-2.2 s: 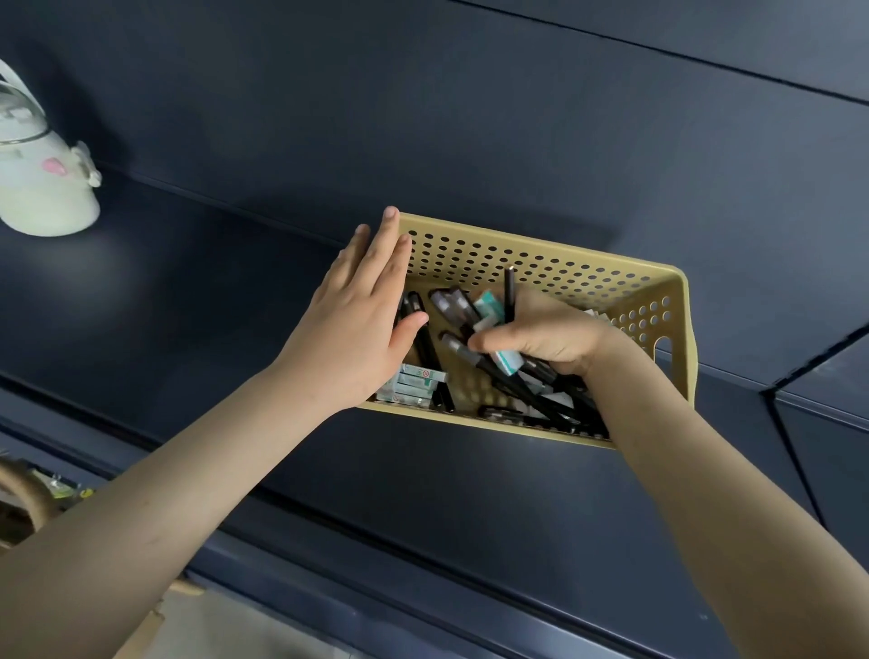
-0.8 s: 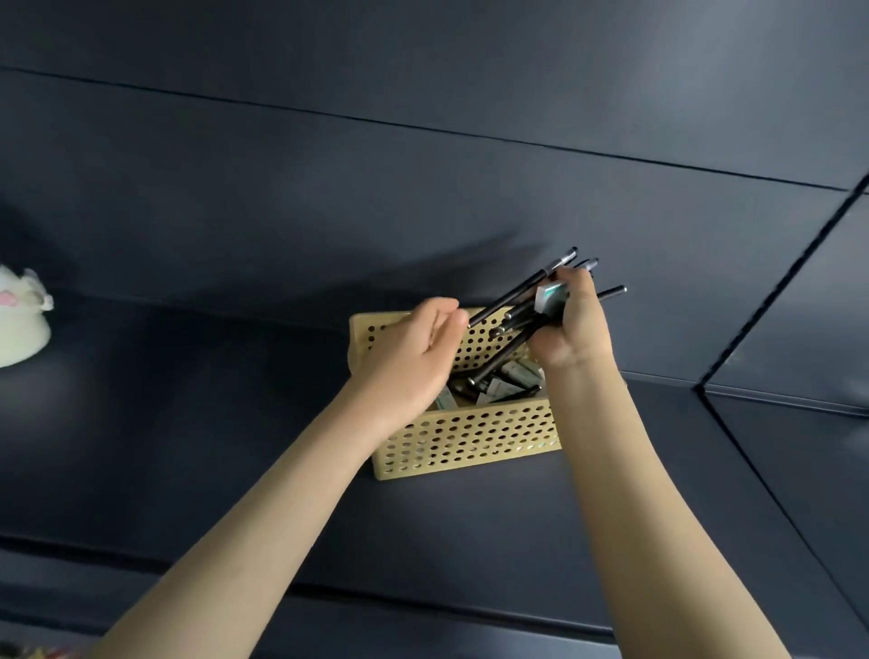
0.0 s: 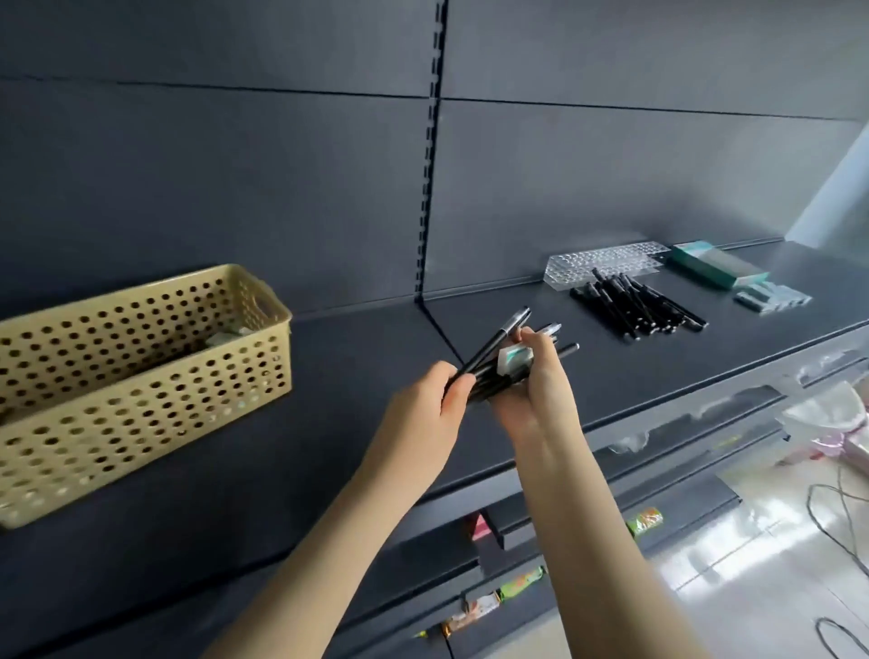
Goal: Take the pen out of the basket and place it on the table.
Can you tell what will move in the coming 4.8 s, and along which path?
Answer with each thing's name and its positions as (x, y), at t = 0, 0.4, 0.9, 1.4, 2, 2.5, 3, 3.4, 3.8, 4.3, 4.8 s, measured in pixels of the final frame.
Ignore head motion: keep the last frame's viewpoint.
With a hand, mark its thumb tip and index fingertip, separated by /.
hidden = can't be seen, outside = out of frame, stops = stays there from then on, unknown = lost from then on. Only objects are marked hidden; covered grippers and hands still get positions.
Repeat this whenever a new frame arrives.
bunch of black pens: (500, 364) (682, 374) (676, 305) (672, 282) (688, 272) (686, 264) (662, 287) stops
teal and white eraser: (515, 359) (675, 376) (680, 304) (681, 293) (686, 281) (677, 285) (676, 289) (676, 291) (683, 299) (687, 294) (682, 290)
left hand: (467, 374)/(457, 396) (644, 386)/(638, 411) (647, 311)/(647, 329) (649, 285)/(653, 299) (668, 280)/(671, 294) (657, 281)/(665, 289) (635, 318)/(647, 328) (652, 316)/(633, 322) (675, 298)/(663, 294) (686, 298)/(683, 303) (666, 305)/(665, 317)
right hand: (507, 333)/(507, 340) (668, 350)/(675, 356) (678, 283)/(683, 287) (703, 261)/(669, 269) (690, 257)/(681, 264) (670, 269)/(682, 264) (668, 273)/(677, 269) (668, 272)/(673, 271) (672, 278)/(674, 272) (677, 274)/(676, 266) (675, 269)/(666, 265)

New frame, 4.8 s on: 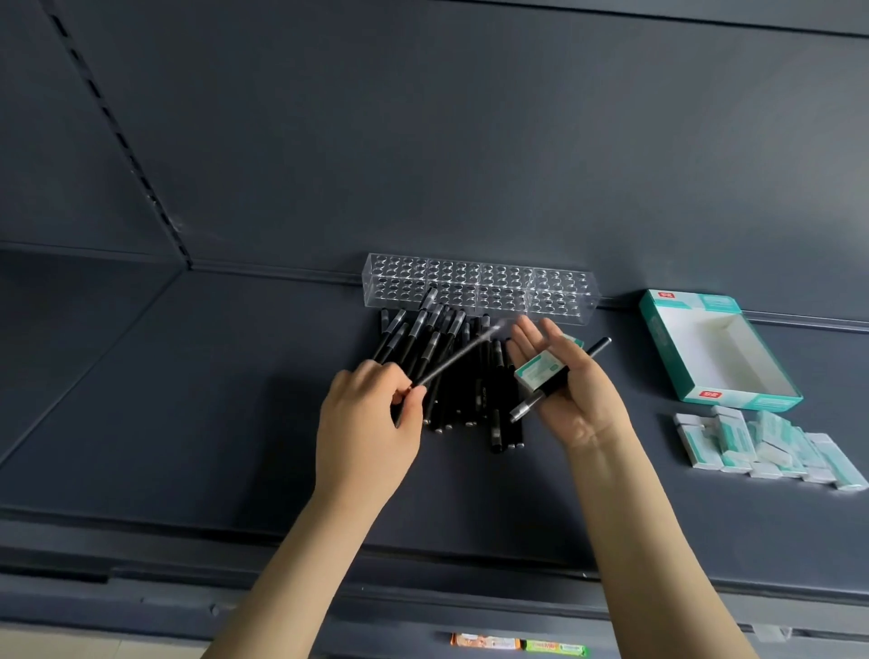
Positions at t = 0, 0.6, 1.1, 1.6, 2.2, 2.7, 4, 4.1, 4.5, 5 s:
black pen with clear cap: (561, 378) (554, 388) (489, 367) (401, 351) (312, 339) (312, 339) (312, 339) (312, 339) (312, 339) hidden
teal and white eraser: (543, 368) (535, 381) (563, 363) (532, 369) (507, 401) (670, 398) hidden hidden hidden hidden
teal and white eraser: hidden hidden (574, 369) (547, 376) (524, 411) (774, 418) hidden hidden hidden hidden
left hand: (414, 384)/(402, 404) (482, 417)/(458, 401) (462, 394)/(444, 419) (412, 390)/(376, 401) (498, 418)/(486, 395) (642, 404)/(648, 404) (472, 405)/(462, 383) (344, 426)/(326, 387) outside outside
right hand: (540, 329)/(535, 318) (547, 331)/(548, 341) (614, 317)/(576, 334) (548, 347)/(540, 336) (529, 366)/(526, 366) (745, 406)/(762, 390) (600, 394)/(587, 355) (484, 406)/(471, 349) outside outside

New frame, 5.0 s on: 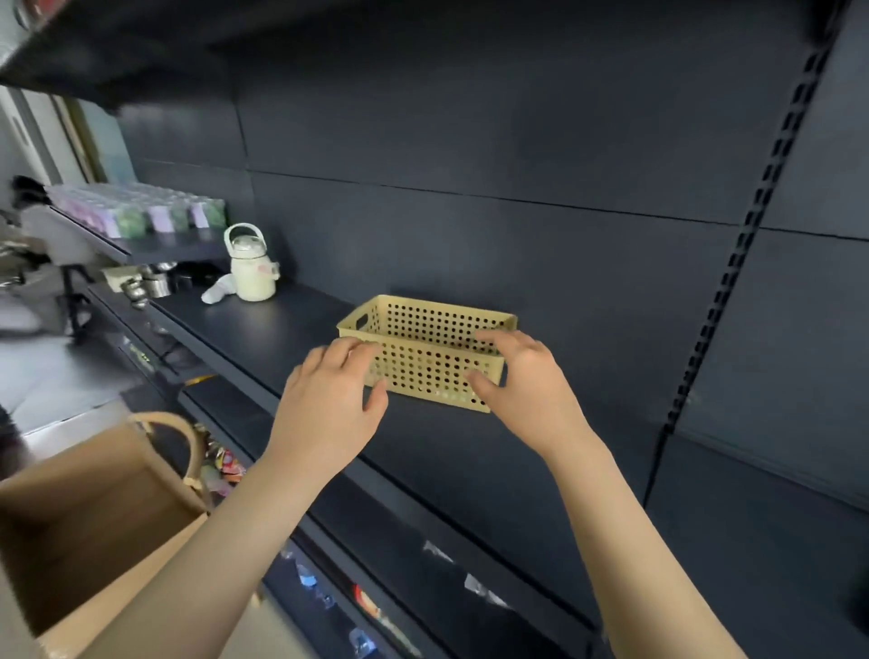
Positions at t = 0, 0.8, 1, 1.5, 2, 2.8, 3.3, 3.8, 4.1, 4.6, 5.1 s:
yellow perforated basket: (428, 349) (428, 349) (434, 353) (430, 349) (425, 351) (435, 347) (441, 348) stops
left hand: (381, 380)/(376, 346) (380, 289)/(384, 274) (391, 297)/(397, 279) (383, 285)/(387, 279) (371, 282)/(382, 278) stops
right hand: (470, 367)/(475, 327) (410, 309)/(421, 306) (404, 319)/(418, 311) (395, 347)/(421, 331) (387, 347)/(433, 312) (396, 367)/(439, 343) (399, 368)/(430, 352) (398, 370)/(437, 348) (402, 372)/(435, 345) (409, 373)/(434, 347) (415, 361)/(424, 339)

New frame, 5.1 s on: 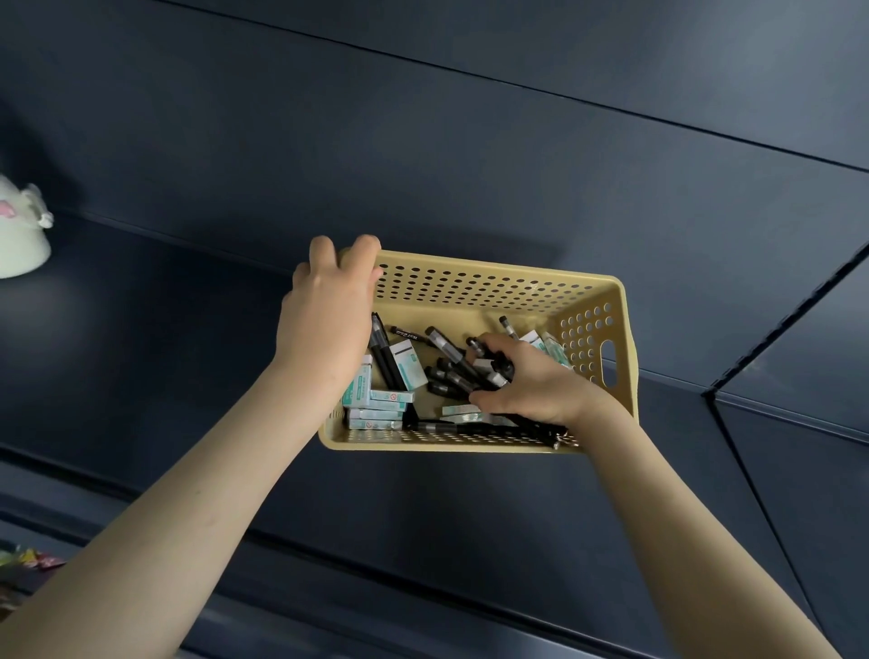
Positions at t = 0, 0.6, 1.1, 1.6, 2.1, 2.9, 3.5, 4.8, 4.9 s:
yellow perforated basket: (479, 356) (478, 346) (471, 353) (465, 369) (482, 338) stops
bunch of black pens: (475, 370) (491, 327) (502, 298) (507, 298) (616, 312) outside outside outside outside
teal and white eraser: hidden (510, 360) (518, 318) (537, 306) (644, 327) outside outside outside outside
left hand: (371, 265)/(364, 246) (371, 256)/(368, 245) (367, 261)/(371, 247) (370, 262)/(369, 268) (541, 261)/(545, 246) outside outside outside outside
right hand: (470, 398)/(463, 351) (474, 350)/(478, 307) (493, 288)/(507, 260) (518, 274)/(531, 274) (637, 285)/(638, 284) outside outside outside outside

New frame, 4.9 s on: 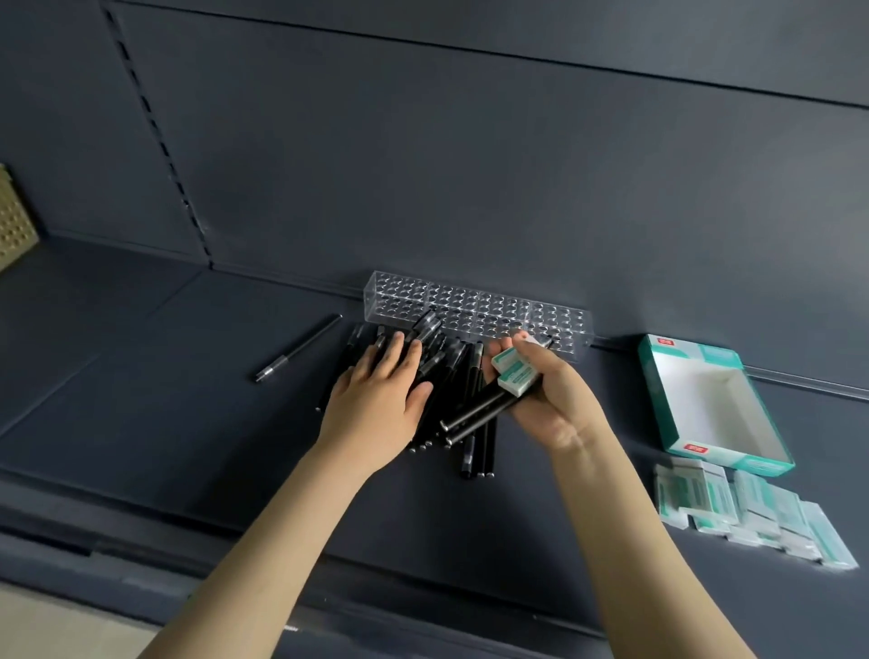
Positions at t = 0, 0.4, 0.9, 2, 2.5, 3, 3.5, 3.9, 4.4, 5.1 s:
bunch of black pens: (482, 408) (467, 408) (468, 401) (465, 377) (423, 375) (392, 373) (392, 394) stops
teal and white eraser: (519, 378) (505, 378) (504, 372) (494, 358) (534, 361) (521, 378) (503, 405) (541, 458) (788, 528) (819, 525)
teal and white eraser: (506, 360) (493, 362) (495, 357) (489, 332) (530, 338) (518, 356) (485, 379) (519, 419) (730, 486) (731, 493)
left hand: (426, 380)/(417, 335) (406, 414)/(389, 377) (440, 392)/(441, 377) (460, 381)/(425, 406) (399, 381)/(368, 414) (380, 402)/(351, 422) (409, 385)/(403, 365) (501, 441)/(509, 390) (729, 528)/(727, 442) (751, 521)/(710, 446)
right hand: (507, 336)/(516, 333) (495, 341)/(502, 337) (500, 333)/(502, 337) (491, 313)/(494, 303) (529, 325)/(546, 310) (513, 340)/(525, 320) (491, 355)/(481, 334) (523, 401)/(507, 368) (761, 463)/(736, 422) (804, 479)/(831, 485)

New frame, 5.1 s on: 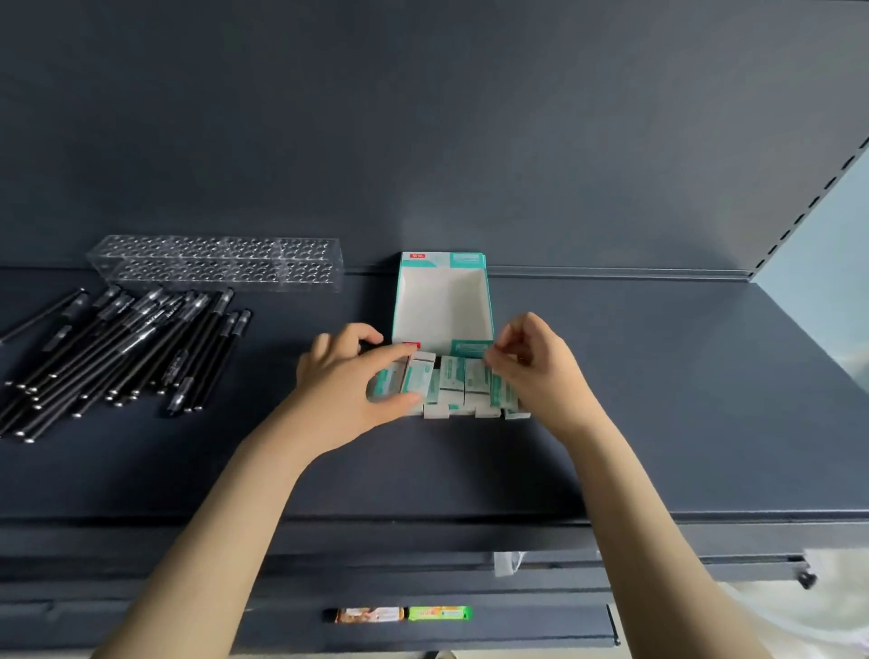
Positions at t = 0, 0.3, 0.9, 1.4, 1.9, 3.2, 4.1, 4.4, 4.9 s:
left hand: (417, 394)/(416, 339) (427, 391)/(420, 336) (112, 373)/(91, 297) outside outside outside outside outside outside
right hand: (494, 351)/(503, 350) (494, 359)/(500, 356) (194, 322)/(195, 274) outside outside outside outside outside outside

